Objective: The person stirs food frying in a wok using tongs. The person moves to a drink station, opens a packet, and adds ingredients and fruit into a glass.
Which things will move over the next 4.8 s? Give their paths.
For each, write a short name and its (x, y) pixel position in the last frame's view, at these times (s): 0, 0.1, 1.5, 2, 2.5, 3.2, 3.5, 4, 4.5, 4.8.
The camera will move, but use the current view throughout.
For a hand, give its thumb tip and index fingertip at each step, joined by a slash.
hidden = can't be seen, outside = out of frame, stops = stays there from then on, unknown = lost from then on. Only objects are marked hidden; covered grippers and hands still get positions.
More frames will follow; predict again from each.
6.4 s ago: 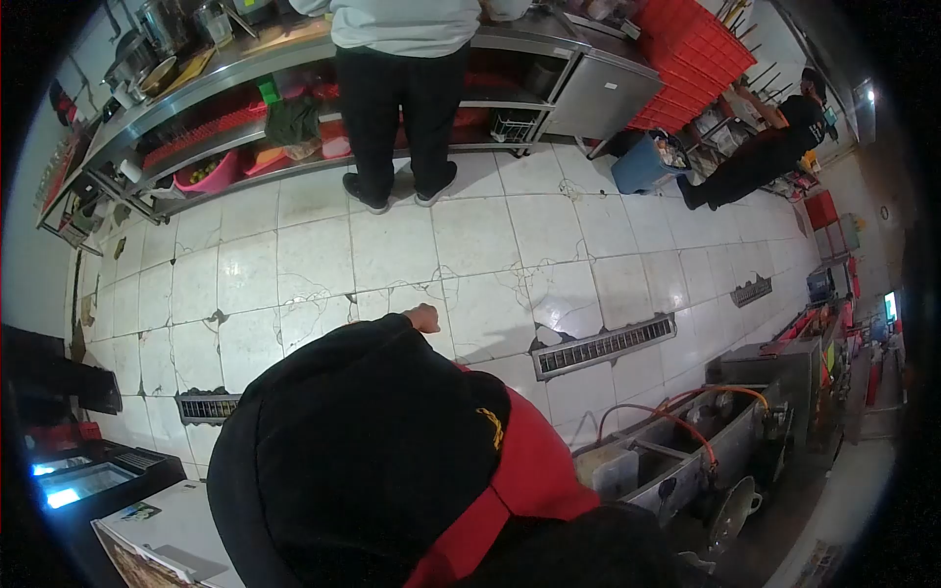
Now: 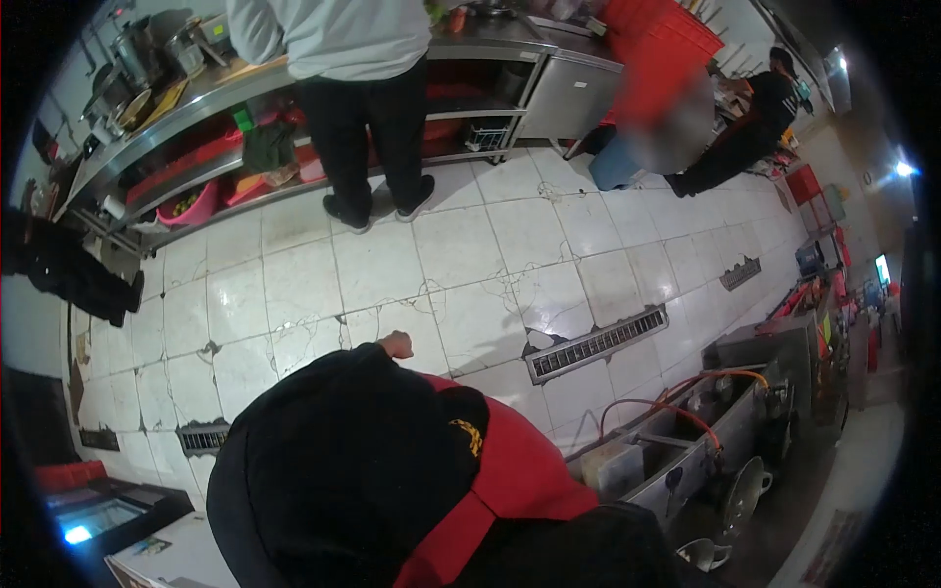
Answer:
left hand: (409, 355)/(404, 350) (410, 357)/(404, 352) (434, 358)/(417, 352) (445, 346)/(436, 341) (516, 392)/(511, 386) (529, 413)/(525, 406) (549, 452)/(545, 446) (533, 458)/(528, 447) (508, 419)/(503, 409) (510, 422)/(505, 412)

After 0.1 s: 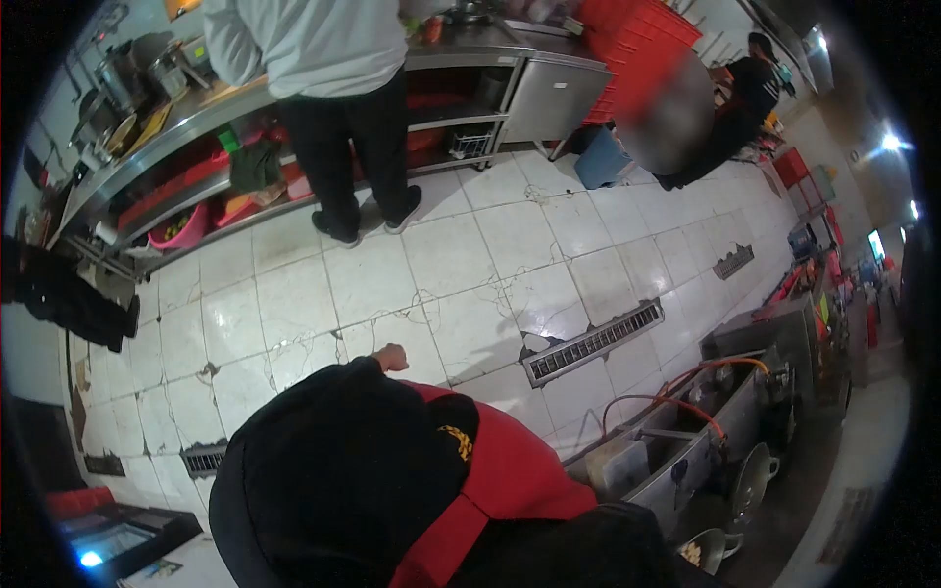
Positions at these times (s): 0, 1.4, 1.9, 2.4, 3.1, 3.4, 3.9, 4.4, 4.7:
left hand: (406, 368)/(399, 363) (430, 368)/(412, 363) (439, 355)/(430, 350) (513, 396)/(507, 391) (528, 416)/(524, 410) (550, 454)/(546, 448) (534, 461)/(529, 450) (508, 424)/(502, 414) (510, 426)/(504, 417)

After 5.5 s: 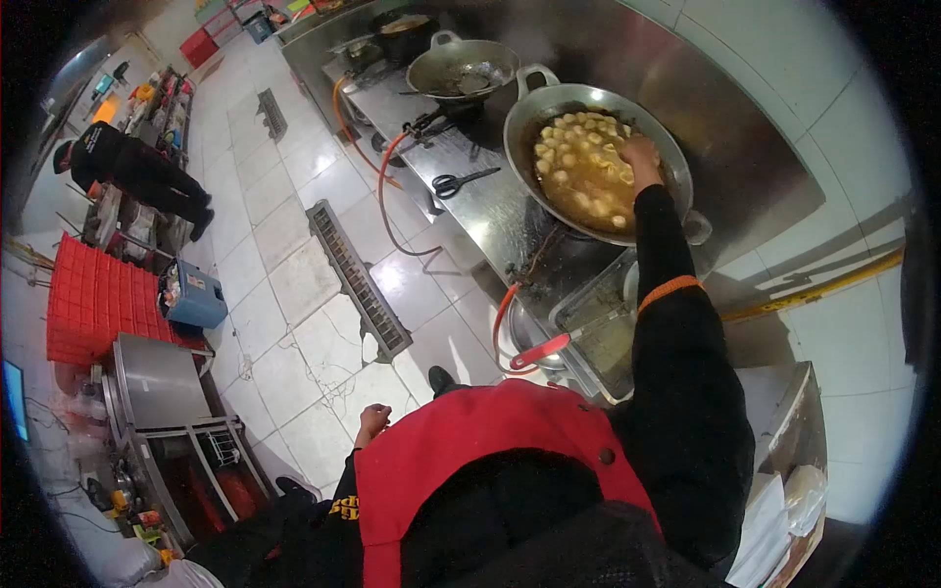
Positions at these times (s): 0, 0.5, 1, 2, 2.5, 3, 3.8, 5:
metal tongs: (623, 144) (581, 143) (637, 177) (598, 203) (573, 184) (644, 204) (622, 203) (660, 361)
left hand: (390, 407)/(390, 410) (377, 414)/(375, 416) (385, 393)/(383, 395) (385, 394)/(382, 397) (387, 394)/(384, 396) (387, 396)/(384, 399) (404, 370)/(399, 378) (515, 256)/(499, 273)
right hand: (626, 154)/(633, 146) (594, 162)/(598, 157) (663, 202)/(660, 188) (621, 227)/(621, 225) (599, 218)/(600, 203) (668, 232)/(670, 215) (646, 247)/(646, 224) (655, 411)/(668, 387)

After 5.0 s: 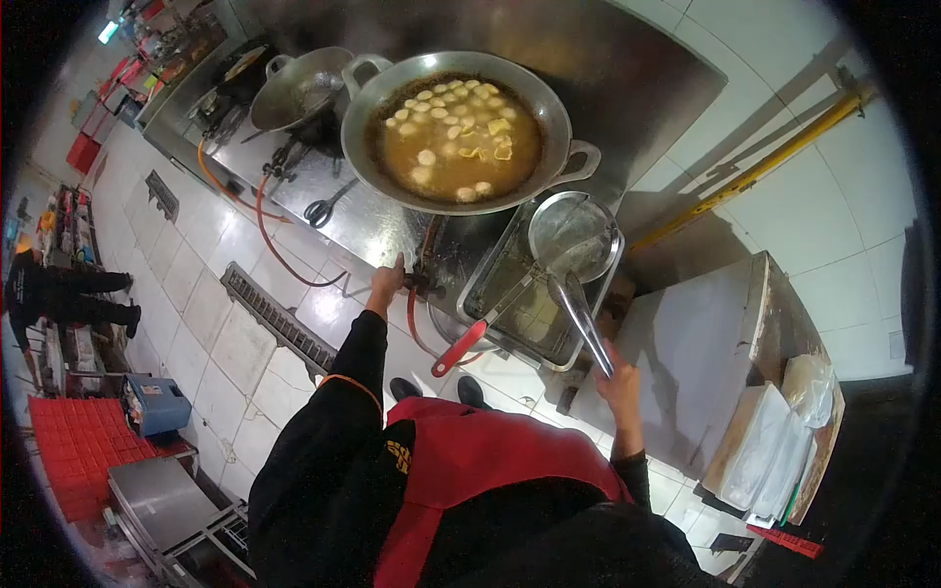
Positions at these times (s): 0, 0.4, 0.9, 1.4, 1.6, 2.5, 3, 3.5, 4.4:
metal tongs: (584, 322) (589, 323) (593, 226) (474, 174) (458, 164) (516, 164) (497, 154) (478, 185) (475, 141)
left hand: (404, 258)/(396, 280) (407, 266)/(401, 286) (367, 321)/(368, 328) (363, 414)/(366, 417) (360, 411)/(363, 412) (366, 393)/(369, 395) (370, 386)/(373, 392) (369, 394)/(372, 397) (361, 405)/(365, 411)
right hand: (602, 370)/(607, 341) (606, 370)/(611, 339) (638, 290)/(631, 250) (517, 186)/(517, 174) (495, 178)/(493, 168) (549, 187)/(539, 175) (522, 176)/(522, 176) (501, 203)/(502, 204) (510, 166)/(500, 144)

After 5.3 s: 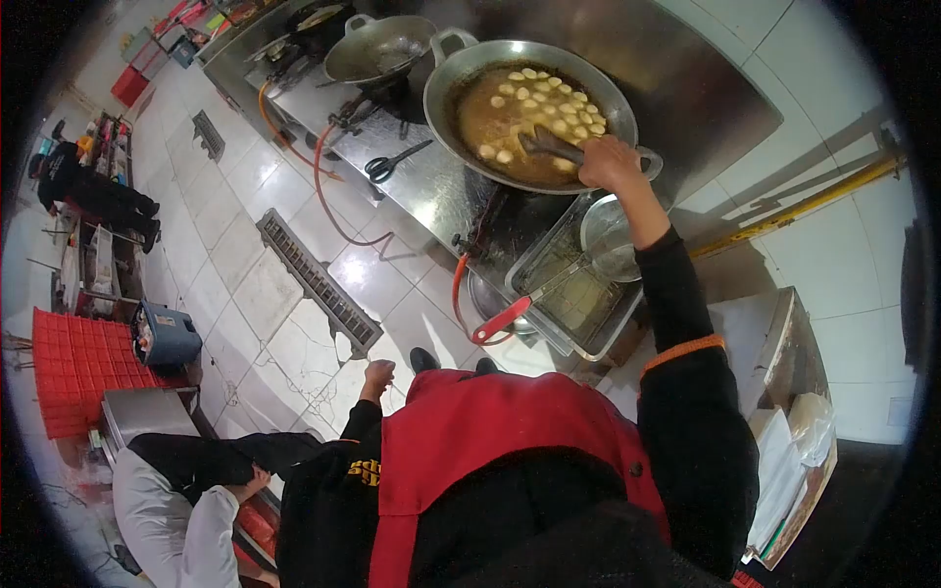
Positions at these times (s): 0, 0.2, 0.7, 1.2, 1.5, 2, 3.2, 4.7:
metal tongs: (557, 146) (528, 161) (549, 129) (601, 138) (622, 129) (547, 106) (569, 114) (607, 108)
left hand: (392, 366)/(393, 370) (392, 363)/(394, 366) (384, 369)/(387, 373) (388, 358)/(390, 362) (384, 371)/(387, 373) (380, 381)/(383, 382) (375, 389)/(379, 390) (375, 397)/(379, 398)
right hand: (596, 174)/(592, 161) (569, 175)/(560, 163) (593, 150)/(574, 123) (629, 149)/(629, 139) (636, 144)/(642, 135) (566, 125)/(571, 115) (580, 132)/(588, 127) (614, 123)/(628, 115)

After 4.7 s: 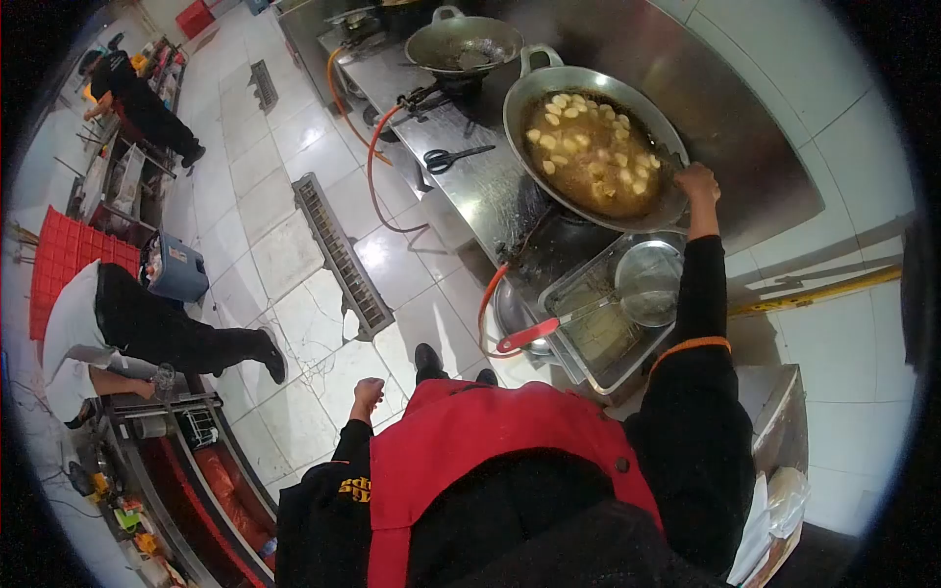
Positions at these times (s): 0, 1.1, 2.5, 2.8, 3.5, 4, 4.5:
metal tongs: (673, 160) (630, 138) (649, 177) (646, 214) (669, 155) (621, 143) (642, 136)
right hand: (678, 176)/(690, 171) (633, 157)/(646, 156) (686, 192)/(675, 171) (680, 226)/(673, 210) (674, 170)/(683, 165) (642, 160)/(646, 147) (646, 155)/(656, 154)

